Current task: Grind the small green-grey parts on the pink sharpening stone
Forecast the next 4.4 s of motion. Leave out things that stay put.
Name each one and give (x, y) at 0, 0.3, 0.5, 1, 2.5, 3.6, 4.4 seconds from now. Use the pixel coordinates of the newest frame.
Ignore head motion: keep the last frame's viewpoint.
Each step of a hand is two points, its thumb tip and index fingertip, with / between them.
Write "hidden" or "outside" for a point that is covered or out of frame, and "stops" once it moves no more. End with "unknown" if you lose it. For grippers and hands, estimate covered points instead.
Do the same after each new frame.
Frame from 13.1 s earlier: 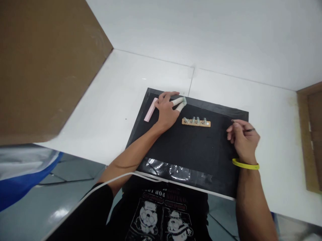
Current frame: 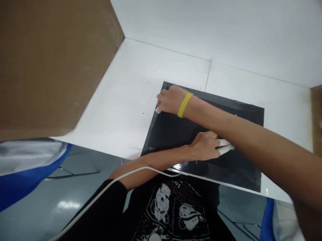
pink sharpening stone: (159, 108) (309, 93) (291, 155) (251, 159) (264, 166) (280, 125) (276, 124)
small green-grey part: (232, 147) (231, 144) (228, 143) (221, 133) (228, 142) (227, 140) (226, 139)
left hand: (226, 148)/(225, 143) (229, 147)/(224, 146) (228, 145)/(226, 143) (222, 135)/(219, 134) (226, 144)/(225, 143) (227, 142)/(227, 140) (226, 142)/(227, 140)
right hand: (159, 106)/(163, 104) (309, 93)/(301, 75) (282, 151)/(277, 149) (241, 156)/(238, 150) (245, 156)/(250, 154) (278, 127)/(270, 121) (280, 127)/(262, 121)

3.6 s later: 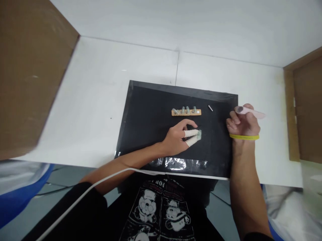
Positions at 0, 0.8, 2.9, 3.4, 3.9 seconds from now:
right hand: (247, 114)/(242, 109) (247, 115)/(234, 110) unknown

